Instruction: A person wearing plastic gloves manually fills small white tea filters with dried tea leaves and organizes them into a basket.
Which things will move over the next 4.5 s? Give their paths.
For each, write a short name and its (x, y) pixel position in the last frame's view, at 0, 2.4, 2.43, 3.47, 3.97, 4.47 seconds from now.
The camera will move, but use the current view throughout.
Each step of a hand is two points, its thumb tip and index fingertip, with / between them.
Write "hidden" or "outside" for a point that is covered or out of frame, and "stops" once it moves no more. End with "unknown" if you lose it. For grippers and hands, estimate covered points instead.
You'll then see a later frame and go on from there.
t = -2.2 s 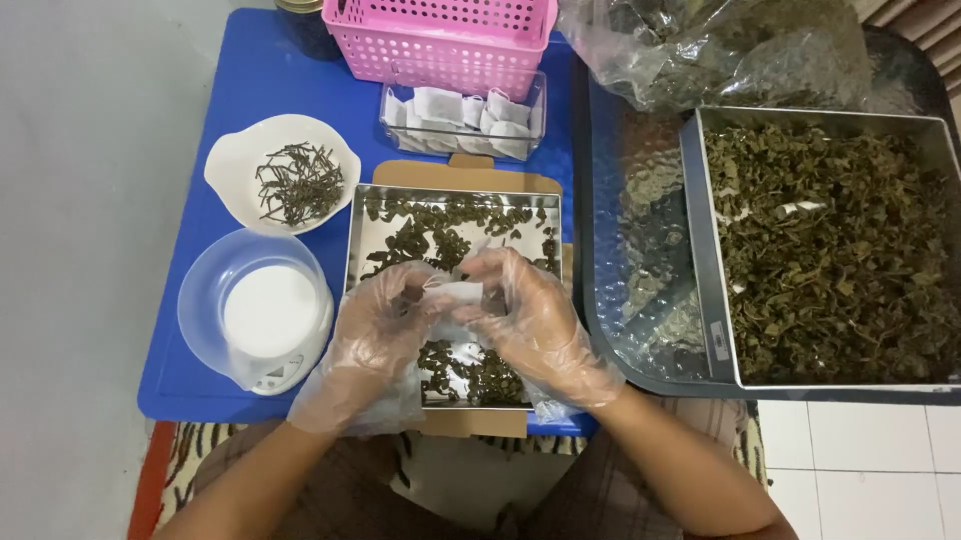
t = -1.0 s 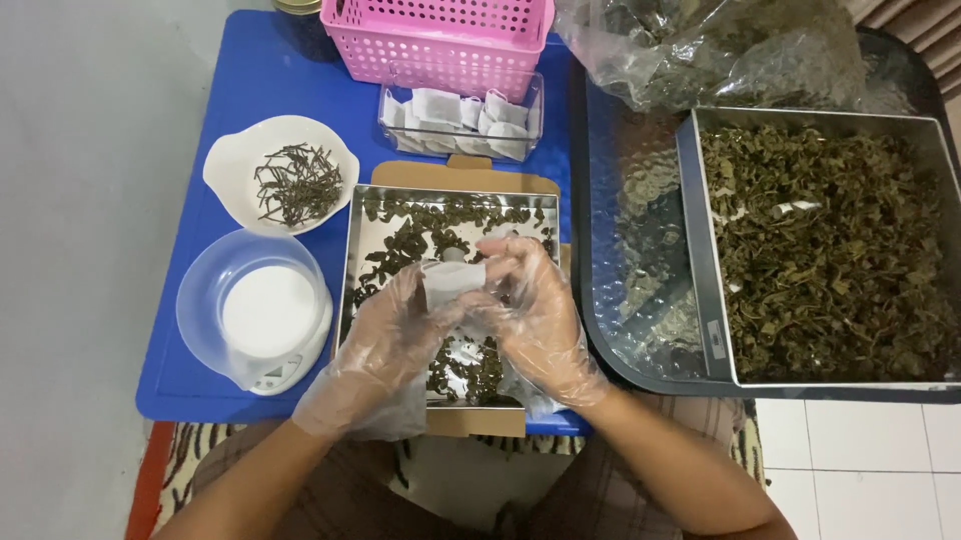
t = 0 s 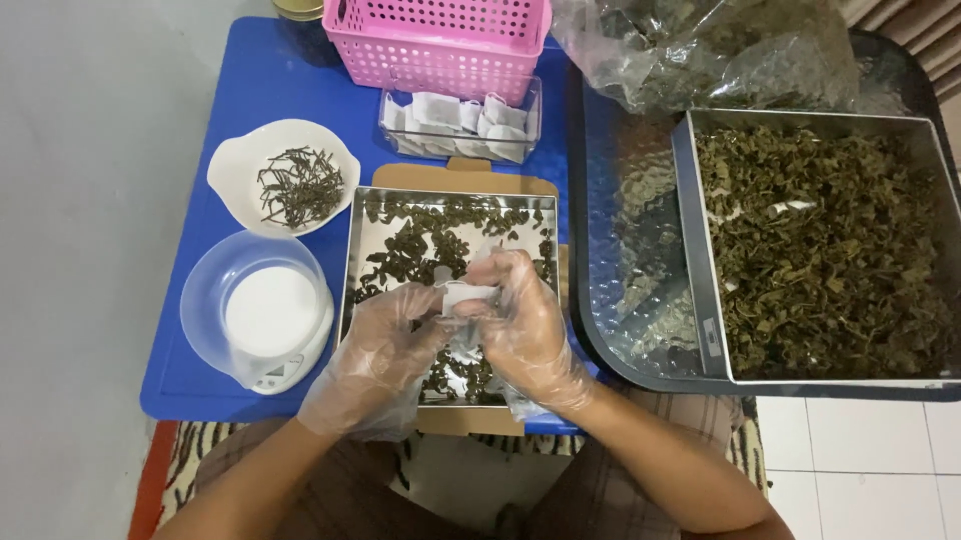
white tea filter bag: (468, 299) (236, 327) (236, 327) (204, 341) (159, 349) (159, 349)
left hand: (456, 315)/(451, 329) (461, 388)/(452, 398) (448, 374)/(451, 380) (456, 369)/(475, 362) (462, 360)/(481, 348) (431, 353)/(449, 343)
right hand: (467, 306)/(473, 273) (247, 214)/(218, 210) (248, 215)/(215, 209) (192, 344)/(214, 335) (350, 372)/(311, 384) (288, 388)/(289, 434)

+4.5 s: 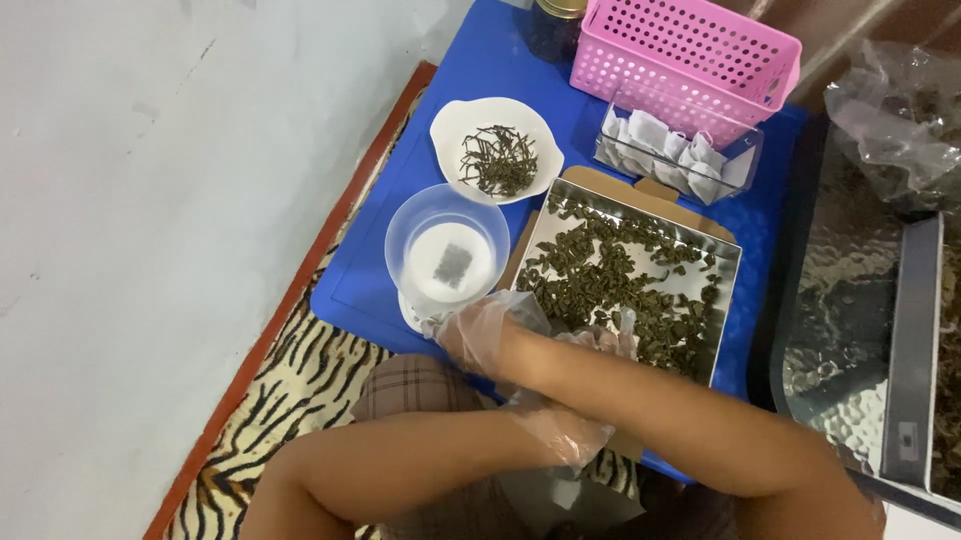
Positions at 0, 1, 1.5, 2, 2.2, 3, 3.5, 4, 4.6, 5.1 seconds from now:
left hand: (568, 351)/(588, 348) (584, 347)/(609, 350) (577, 344)/(591, 350) (590, 338)/(600, 336) (589, 326)/(608, 323) (586, 334)/(590, 331) (549, 370)/(593, 360) (541, 348)/(581, 330) (492, 330)/(518, 316) (514, 330)/(536, 317)
right hand: (443, 334)/(427, 375) (455, 246)/(436, 192) (494, 218)/(465, 214) (439, 240)/(437, 251) (430, 228)/(434, 259) (430, 224)/(437, 262) (449, 247)/(466, 224) (455, 255)/(465, 217) (463, 273)/(477, 247) (455, 247)/(462, 219)

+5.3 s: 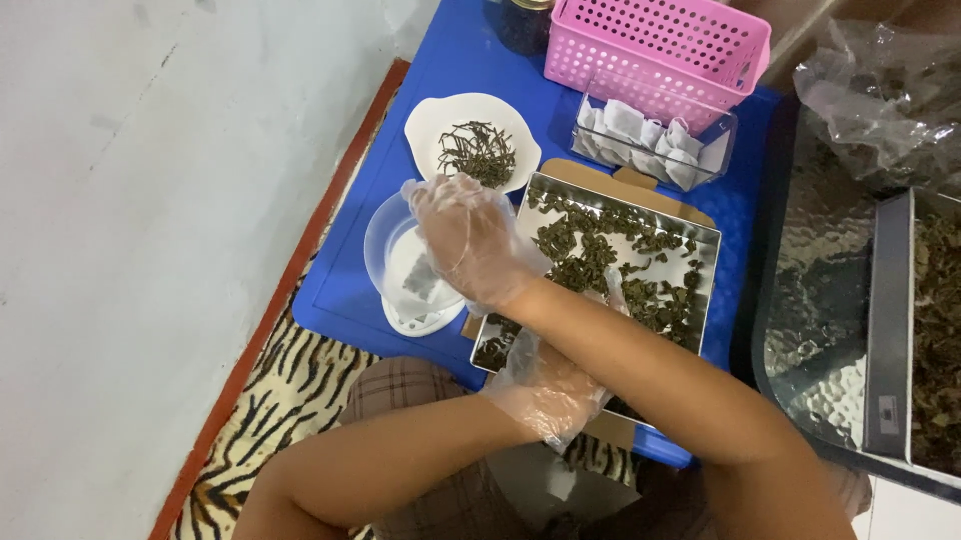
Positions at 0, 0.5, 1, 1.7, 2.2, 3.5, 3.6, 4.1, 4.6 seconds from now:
white tea filter bag: (422, 274) (422, 274) (422, 274) (421, 279) (555, 228) (656, 300) stops
left hand: (554, 317)/(576, 302) (571, 327)/(587, 314) (562, 336)/(584, 313) (566, 329)/(581, 318) (600, 332)/(581, 287) (667, 323)/(668, 278) (669, 319)/(665, 280) (651, 287)/(658, 275) (658, 313)/(657, 286)
right hand: (414, 225)/(431, 218) (404, 221)/(421, 201) (426, 243)/(431, 208) (429, 263)/(456, 219) (568, 235)/(595, 239) (668, 324)/(684, 305) (678, 322)/(691, 299) (662, 316)/(679, 305) (680, 319)/(691, 316)

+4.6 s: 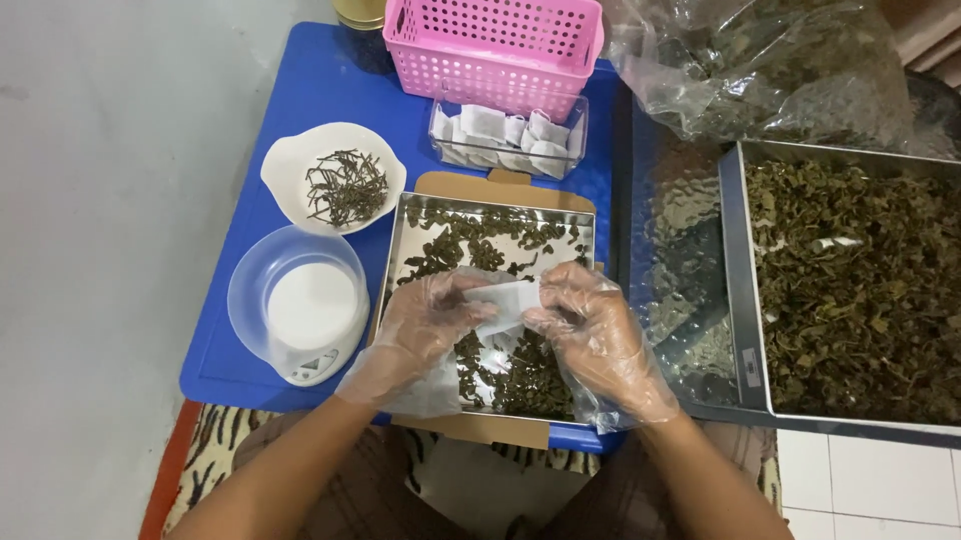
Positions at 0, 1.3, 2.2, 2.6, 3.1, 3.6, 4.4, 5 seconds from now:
white tea filter bag: (503, 305) (457, 268) (457, 269) (465, 278) (484, 300) (481, 294) (469, 281) (470, 282)
left hand: (495, 323)/(495, 294) (451, 277)/(441, 255) (469, 274)/(453, 253) (467, 285)/(462, 267) (470, 300)/(469, 281) (484, 304)/(475, 284) (484, 294)/(470, 273) (478, 290)/(463, 263)
right hand: (527, 321)/(534, 316) (508, 302)/(510, 297) (491, 324)/(489, 314) (522, 278)/(527, 282) (511, 296)/(520, 291) (505, 311)/(509, 291) (506, 331)/(512, 334) (502, 305)/(495, 323)

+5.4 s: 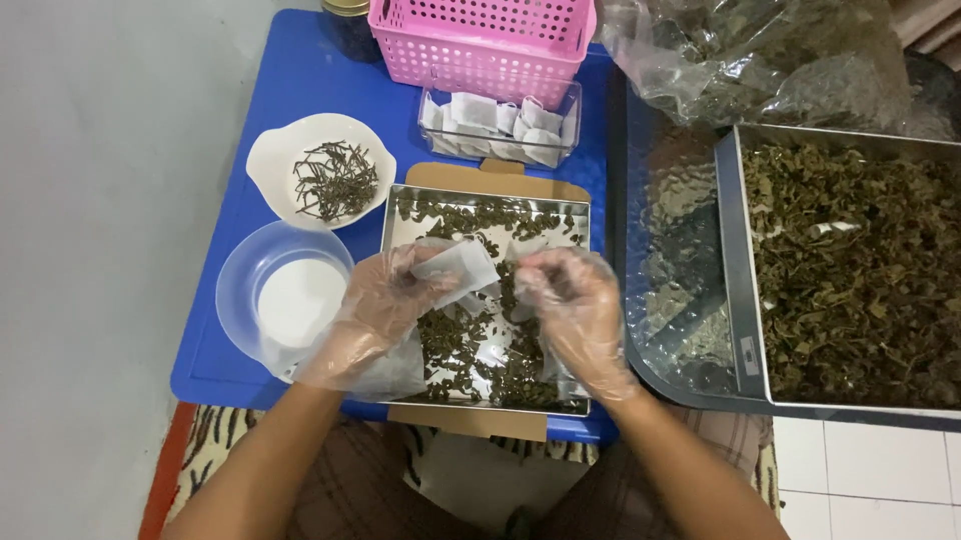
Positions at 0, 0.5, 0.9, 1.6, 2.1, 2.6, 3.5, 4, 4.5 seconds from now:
white tea filter bag: (459, 273) (479, 292) (480, 293) (485, 293) (488, 299) (490, 308) (485, 304) (486, 289) (483, 290)
left hand: (469, 279)/(457, 259) (468, 292)/(464, 276) (479, 303)/(478, 286) (496, 308)/(485, 284) (493, 310)/(489, 292) (487, 311)/(489, 299) (458, 304)/(464, 298) (457, 274)/(470, 266) (450, 285)/(462, 279)
right hand: (513, 275)/(517, 270) (511, 293)/(507, 283) (495, 312)/(505, 293) (494, 312)/(503, 283) (505, 302)/(515, 292) (504, 307)/(508, 311) (499, 322)/(503, 322) (501, 307)/(512, 287) (501, 301)/(509, 284)

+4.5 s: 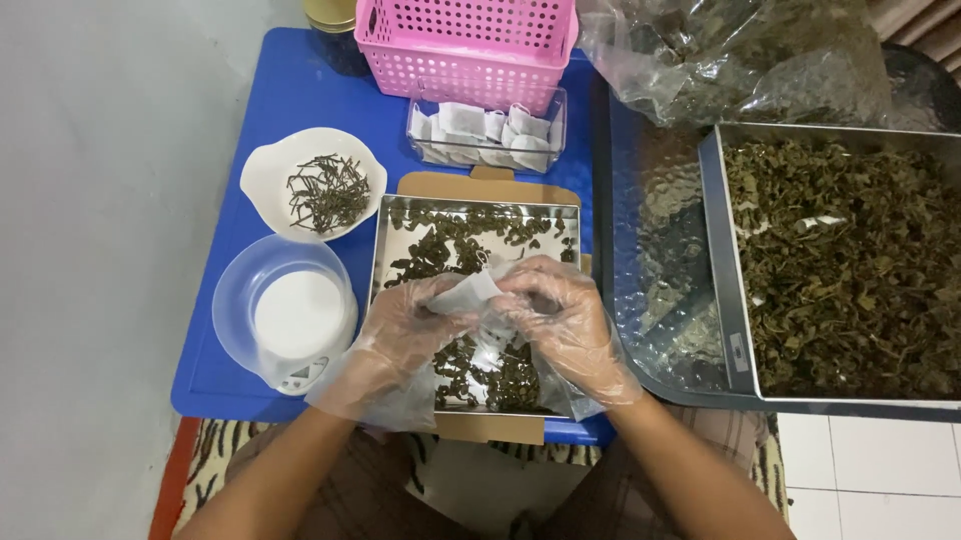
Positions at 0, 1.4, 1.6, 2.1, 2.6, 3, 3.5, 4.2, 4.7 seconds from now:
white tea filter bag: (467, 297) (467, 310) (472, 294) (235, 352) (223, 364) (223, 364) (223, 364) (223, 364) (291, 334)
left hand: (439, 292)/(452, 286) (468, 309)/(478, 305) (447, 308)/(468, 308) (477, 371)/(479, 369) (454, 355)/(482, 342) (453, 307)/(483, 302) (425, 339)/(433, 311) (462, 364)/(462, 335) (450, 324)/(435, 316)
right hand: (486, 307)/(493, 289) (496, 293)/(512, 293) (504, 268)/(519, 271) (272, 299)/(282, 316) (264, 267)/(255, 268) (346, 329)/(338, 290) (307, 336)/(262, 303) (261, 327)/(239, 303) (267, 317)/(288, 275)

